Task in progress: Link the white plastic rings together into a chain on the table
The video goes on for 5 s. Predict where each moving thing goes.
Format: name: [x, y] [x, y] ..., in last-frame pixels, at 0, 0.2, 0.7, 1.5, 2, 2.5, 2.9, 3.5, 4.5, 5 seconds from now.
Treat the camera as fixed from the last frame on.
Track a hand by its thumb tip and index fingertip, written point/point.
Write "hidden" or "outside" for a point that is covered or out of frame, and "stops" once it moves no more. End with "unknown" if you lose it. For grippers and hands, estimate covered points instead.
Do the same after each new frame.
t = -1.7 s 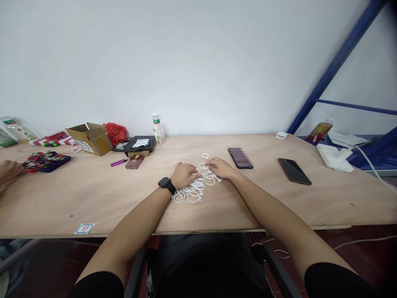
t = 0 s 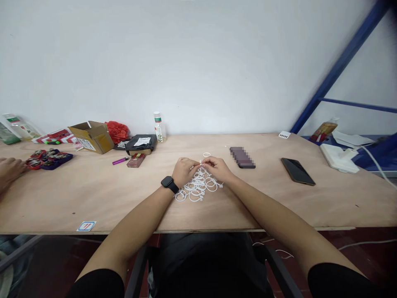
white plastic ring: [201, 165] [200, 163] [210, 161] [202, 151] stops
white plastic ring: hidden hidden hidden [207, 170] [201, 165] [201, 169] [201, 167] [205, 155] [208, 153] [208, 153]
right hand: [202, 165]/[201, 164] [201, 166]/[200, 166] [213, 162]/[212, 163] [211, 172]/[210, 173] [204, 168]/[201, 169] [203, 167]/[199, 168] [202, 166]/[198, 166] [210, 161]/[205, 156] [204, 167]/[199, 167] [204, 167]/[199, 168]

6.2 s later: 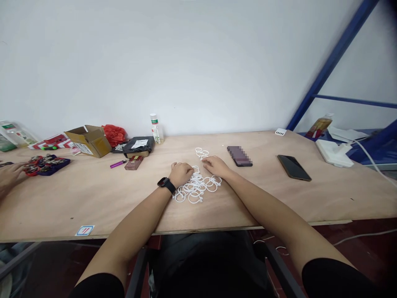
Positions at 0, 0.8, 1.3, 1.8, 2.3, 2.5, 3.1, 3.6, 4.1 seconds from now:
white plastic ring: [195, 170] [197, 164] [197, 165] [198, 164] [202, 159] [203, 158] hidden hidden hidden
white plastic ring: hidden hidden hidden hidden hidden [195, 172] [200, 165] stops
left hand: [192, 169]/[194, 173] [197, 167]/[195, 167] [198, 168]/[199, 166] [197, 169]/[199, 168] [192, 166]/[191, 166] [196, 171]/[194, 173] [200, 172]/[202, 167] [201, 175]/[205, 166] [192, 165]/[193, 165]
right hand: [204, 165]/[201, 162] [200, 165]/[196, 162] [199, 167]/[196, 166] [199, 167]/[196, 168] [206, 159]/[203, 158] [211, 158]/[209, 150] [201, 165]/[196, 162] [201, 165]/[198, 162] [203, 161]/[202, 162]

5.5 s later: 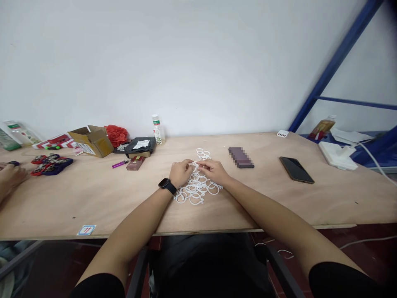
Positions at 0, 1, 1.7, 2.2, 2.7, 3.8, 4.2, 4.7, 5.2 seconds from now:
white plastic ring: [194, 166] [198, 167] [205, 158] hidden hidden hidden hidden hidden hidden
white plastic ring: hidden hidden hidden [199, 169] [200, 171] [202, 171] [202, 169] [203, 161] hidden
left hand: [191, 166]/[194, 163] [200, 169]/[201, 164] [198, 171]/[198, 168] [196, 171]/[198, 174] [194, 174]/[198, 174] [201, 170]/[198, 176] [200, 169]/[197, 175] [190, 171]/[195, 170] [191, 167]/[192, 168]
right hand: [198, 168]/[195, 163] [201, 165]/[198, 166] [209, 161]/[205, 154] [202, 170]/[196, 167] [207, 175]/[199, 176] [201, 168]/[199, 171] [201, 166]/[199, 169] [206, 161]/[201, 157] [204, 168]/[199, 166]

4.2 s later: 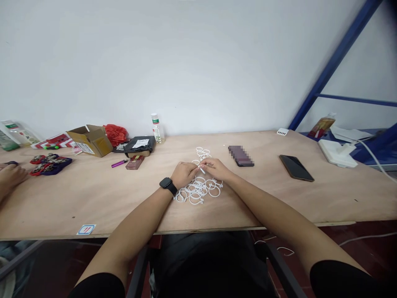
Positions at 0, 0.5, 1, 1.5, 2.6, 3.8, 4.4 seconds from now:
white plastic ring: [202, 168] [203, 160] hidden hidden hidden hidden hidden
left hand: [200, 168]/[197, 174] [190, 170]/[194, 169] [191, 166]/[192, 167] [192, 164]/[194, 162] [198, 172]/[193, 177] [190, 165]/[192, 165] [195, 165]/[194, 162]
right hand: [201, 165]/[199, 168] [206, 160]/[201, 156] [204, 167]/[199, 165] [197, 172]/[195, 172] [199, 169]/[198, 171] [200, 169]/[195, 164] [200, 167]/[198, 168]

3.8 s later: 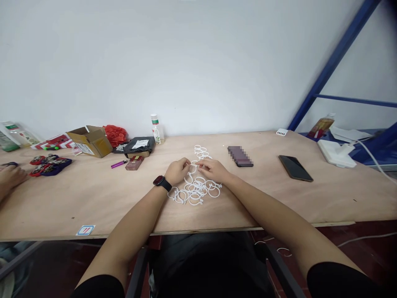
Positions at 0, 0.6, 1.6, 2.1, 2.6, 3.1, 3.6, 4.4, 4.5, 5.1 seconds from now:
white plastic ring: [193, 169] [195, 165] [195, 165] [196, 161] [195, 163] hidden hidden hidden hidden hidden
white plastic ring: hidden hidden hidden hidden [191, 177] [194, 169] [199, 169] [199, 166] [198, 166] [203, 159]
left hand: [189, 165]/[191, 165] [194, 165]/[193, 163] [195, 167]/[193, 169] [193, 166]/[194, 165] [188, 174]/[188, 174] [192, 166]/[194, 167] [200, 172]/[200, 170] [201, 170]/[199, 172] [201, 170]/[198, 171] [190, 178]/[193, 175]
right hand: [199, 169]/[194, 164] [199, 168]/[197, 168] [200, 167]/[197, 169] [202, 162]/[198, 162] [207, 160]/[204, 158] [199, 166]/[195, 165] [197, 166]/[197, 168] [197, 164]/[198, 167] [198, 163]/[197, 166] [207, 160]/[203, 157]

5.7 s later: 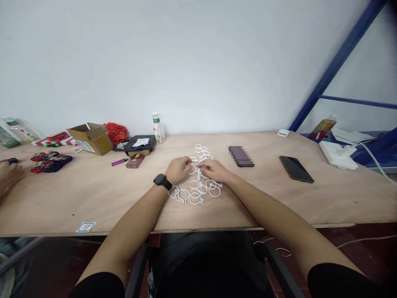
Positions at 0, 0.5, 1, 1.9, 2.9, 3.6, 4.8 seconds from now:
white plastic ring: [194, 167] [196, 166] [198, 164] [204, 157] hidden hidden hidden
white plastic ring: hidden hidden hidden hidden [199, 172] [197, 168] [209, 163]
left hand: [189, 165]/[192, 163] [192, 165]/[195, 164] [198, 166]/[198, 162] [198, 168]/[197, 163] [197, 175]/[194, 172] [199, 168]/[198, 170] [199, 170]/[199, 169]
right hand: [202, 169]/[196, 168] [199, 168]/[195, 165] [200, 165]/[196, 164] [209, 157]/[205, 156] [201, 169]/[197, 167] [199, 169]/[196, 169] [214, 180]/[210, 178]

